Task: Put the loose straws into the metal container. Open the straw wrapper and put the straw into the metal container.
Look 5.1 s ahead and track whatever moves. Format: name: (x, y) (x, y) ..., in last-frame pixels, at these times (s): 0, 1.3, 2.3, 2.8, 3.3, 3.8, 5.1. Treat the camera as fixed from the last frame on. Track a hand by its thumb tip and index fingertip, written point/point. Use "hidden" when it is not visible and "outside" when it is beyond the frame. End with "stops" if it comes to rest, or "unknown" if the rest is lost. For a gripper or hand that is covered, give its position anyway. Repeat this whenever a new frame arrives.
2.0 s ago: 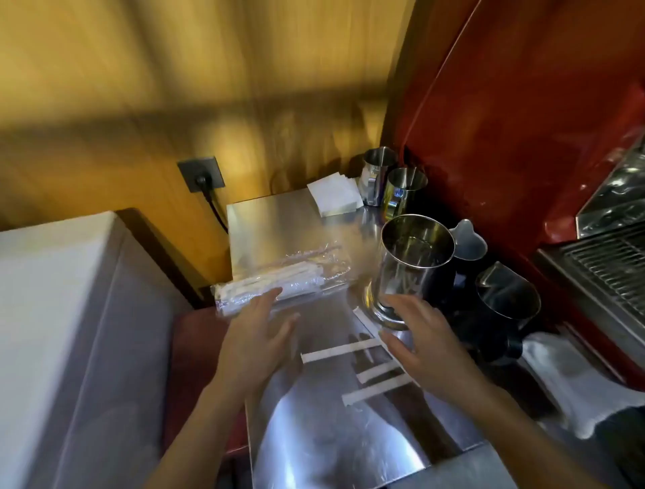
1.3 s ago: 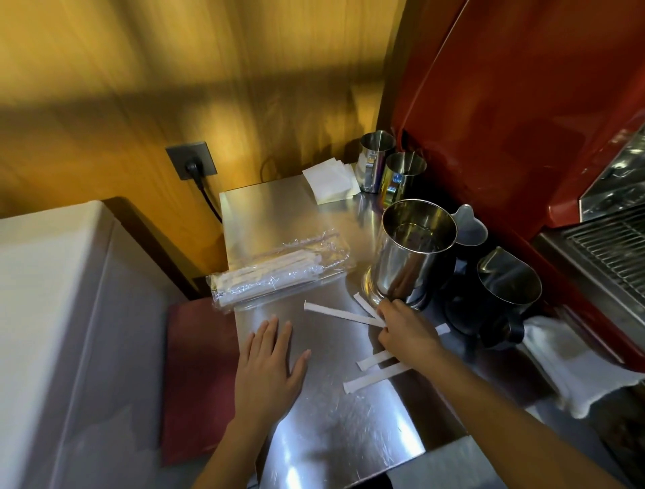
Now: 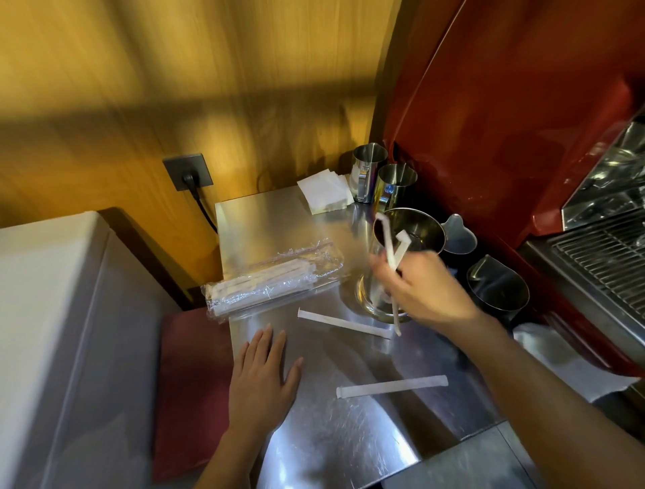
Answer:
pair of paper-wrapped straws: (393, 264) (390, 231) (390, 231) hidden hidden hidden hidden
white paper-wrapped straw: (345, 324) (330, 321) (368, 370) (366, 242) (380, 230) hidden hidden
white paper-wrapped straw: (392, 386) (392, 386) (407, 394) (364, 243) (379, 230) hidden hidden
left hand: (299, 361)/(282, 341) (298, 359)/(284, 337) (299, 359)/(281, 337) (298, 361)/(282, 343) (298, 356)/(285, 349) (290, 341)/(282, 322) (267, 301)/(267, 286)
right hand: (369, 255)/(383, 289) (348, 329)/(336, 313) (383, 381)/(379, 369) (358, 247)/(363, 249) (392, 232)/(403, 236) (316, 224)/(319, 230) (299, 295)/(291, 284)

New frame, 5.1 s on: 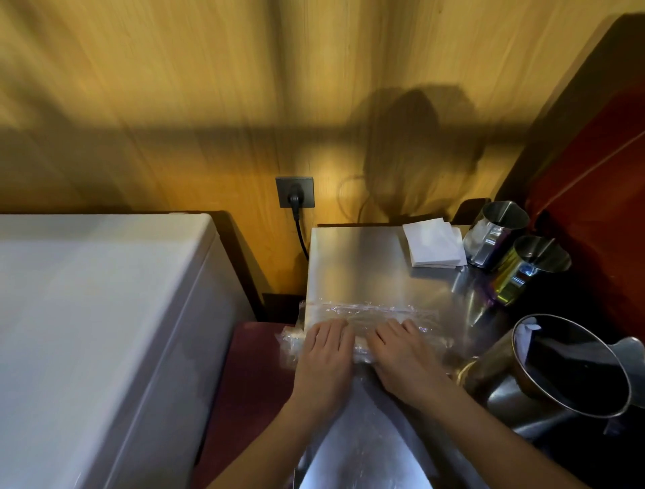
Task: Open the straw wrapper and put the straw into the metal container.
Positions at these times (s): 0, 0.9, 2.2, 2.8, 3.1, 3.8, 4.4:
clear plastic bag: (361, 336) (352, 363) (351, 342) (357, 370) (351, 393) (390, 347) (363, 328)
bundle of paper-wrapped straws: (348, 348) (350, 390) (339, 415) (345, 466) (337, 483) (359, 448) (368, 452)
left hand: (346, 361)/(350, 345) (363, 441)/(371, 397) (357, 465)/(368, 416) (369, 401)/(365, 373) (422, 301)/(417, 230) (400, 226)/(385, 211) (549, 191)/(531, 190)
right hand: (383, 367)/(377, 353) (371, 337)/(380, 333) (389, 256)/(402, 267) (393, 261)/(413, 267) (395, 265)/(398, 250) (487, 291)/(484, 293) (483, 281)/(482, 281)

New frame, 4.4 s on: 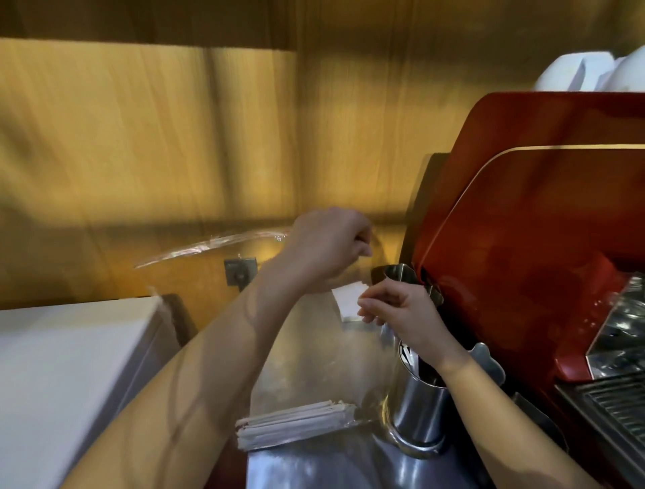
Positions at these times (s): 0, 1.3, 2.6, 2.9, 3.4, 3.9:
clear plastic bag: (287, 338) (288, 297) (278, 365) (283, 362) (273, 362) (282, 350)
bundle of paper-wrapped straws: (295, 424) (353, 358) (349, 383) (356, 376) (331, 376) (322, 389)
left hand: (373, 244)/(367, 245) (320, 256)/(319, 256) (361, 316)/(351, 313) (326, 314)/(322, 315) (354, 301)/(344, 306) (307, 309)/(299, 317)
right hand: (359, 301)/(356, 299) (394, 327)/(392, 327) (367, 334)/(366, 332) (375, 321)/(374, 321) (360, 328)/(357, 327) (382, 330)/(380, 333)

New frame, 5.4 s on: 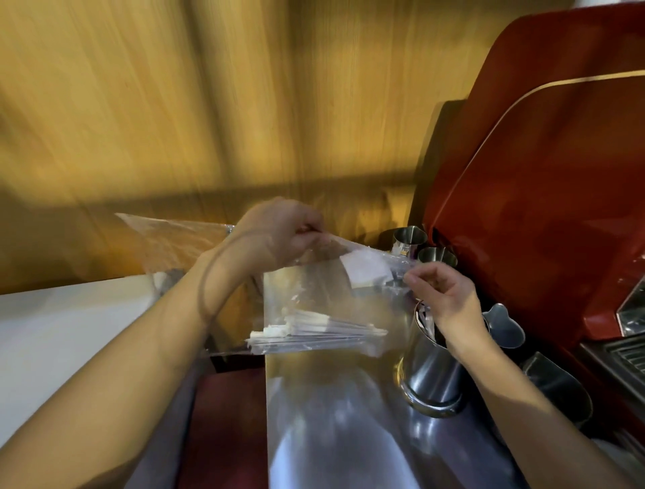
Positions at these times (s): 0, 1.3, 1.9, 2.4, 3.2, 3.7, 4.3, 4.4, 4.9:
clear plastic bag: (282, 292) (428, 163) outside outside (610, 225) (547, 210) (519, 212) (526, 213) (519, 198)
bundle of paper-wrapped straws: (314, 333) (458, 268) outside outside outside (596, 333) (523, 313) (527, 313) (524, 293)
left hand: (328, 234)/(325, 236) (469, 62)/(456, 68) outside outside (543, 136)/(548, 141) (447, 140)/(451, 146) (441, 147)/(441, 152) (452, 146)/(451, 152) (424, 143)/(428, 145)
right hand: (404, 276)/(403, 276) (546, 292)/(539, 289) outside outside outside outside (516, 353)/(535, 317) (501, 345)/(515, 315) (499, 306)/(515, 288)

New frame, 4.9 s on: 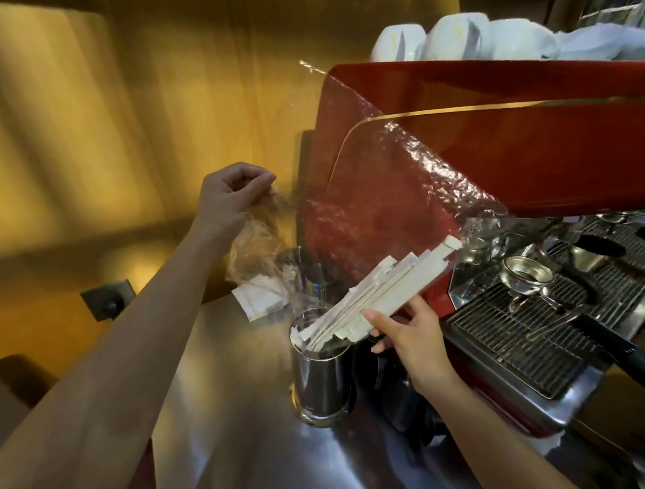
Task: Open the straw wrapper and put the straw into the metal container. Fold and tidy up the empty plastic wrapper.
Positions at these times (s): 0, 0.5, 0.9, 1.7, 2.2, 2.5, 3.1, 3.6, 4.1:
clear plastic bag: (358, 217) (324, 214) (311, 216) (314, 214) (303, 212) (295, 207) (274, 167) (245, 311) (235, 395)
bundle of paper-wrapped straws: (373, 299) (350, 290) (331, 301) (314, 331) stops
left hand: (270, 176)/(273, 178) (232, 196)/(235, 199) (221, 203)/(226, 204) (218, 206)/(233, 211) (234, 270)/(231, 263) (223, 257)/(223, 258) (188, 214)/(187, 231) (143, 252)/(146, 260) (112, 359)/(123, 336)
right hand: (364, 312)/(373, 293) (341, 309)/(345, 292) (349, 291)/(365, 281) (380, 253)/(382, 247) (372, 255)/(371, 257) (362, 261)/(359, 261) (364, 207)/(359, 225) (331, 223)/(325, 235) (305, 315)/(294, 296)

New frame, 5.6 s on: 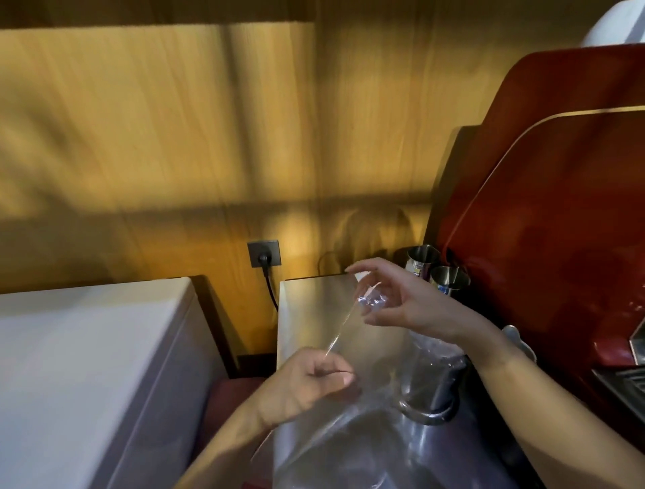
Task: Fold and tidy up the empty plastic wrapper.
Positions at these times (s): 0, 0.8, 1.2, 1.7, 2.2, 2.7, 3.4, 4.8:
clear plastic bag: (358, 388) (324, 361) (328, 358) (342, 355) (373, 386) (333, 371) (350, 342) (327, 355)
left hand: (353, 375)/(354, 383) (286, 339)/(290, 335) (296, 353)/(293, 348) (282, 349)/(280, 353) (277, 347)/(293, 349) (287, 353)/(289, 341) (291, 300)/(276, 275) (318, 360)/(308, 353)
right hand: (361, 317)/(345, 273) (360, 349)/(358, 337) (360, 354)/(359, 346) (379, 337)/(371, 327) (411, 336)/(411, 343) (421, 326)/(389, 322) (366, 332)/(366, 324) (339, 364)/(348, 348)

